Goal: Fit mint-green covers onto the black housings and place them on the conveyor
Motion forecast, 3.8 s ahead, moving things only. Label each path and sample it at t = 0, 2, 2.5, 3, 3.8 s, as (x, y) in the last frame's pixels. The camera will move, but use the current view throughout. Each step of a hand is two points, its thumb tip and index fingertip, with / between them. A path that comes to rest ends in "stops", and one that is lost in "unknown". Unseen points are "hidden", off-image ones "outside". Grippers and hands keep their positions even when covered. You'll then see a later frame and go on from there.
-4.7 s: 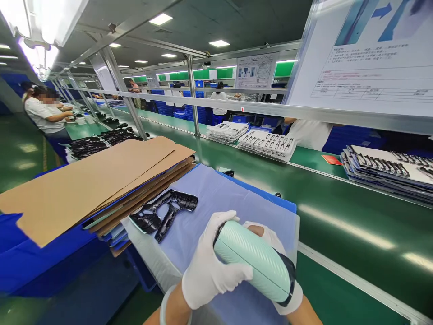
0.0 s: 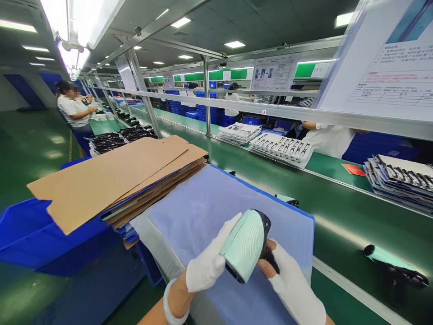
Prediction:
black housing half with mint shell: (260, 244) (264, 266) (270, 263) (268, 272) (277, 275)
mint-green cover: (240, 246) (258, 245) (264, 269) (260, 276) (259, 277)
left hand: (232, 261)/(243, 216) (234, 233)/(239, 218) (279, 299)/(245, 217) (278, 307)/(246, 220) (273, 290)/(252, 222)
right hand: (260, 254)/(253, 244) (246, 301)/(231, 298) unknown

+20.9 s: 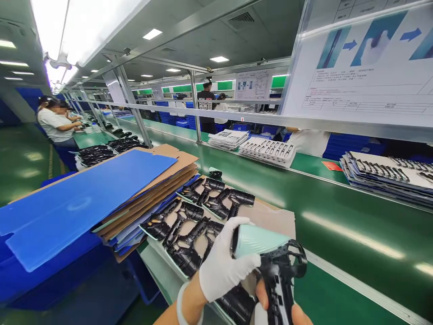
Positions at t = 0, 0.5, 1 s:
black housing half with mint shell: (277, 266) (276, 255) (275, 268)
left hand: (263, 264)/(247, 223) (258, 249)/(246, 210) (269, 250)/(251, 214)

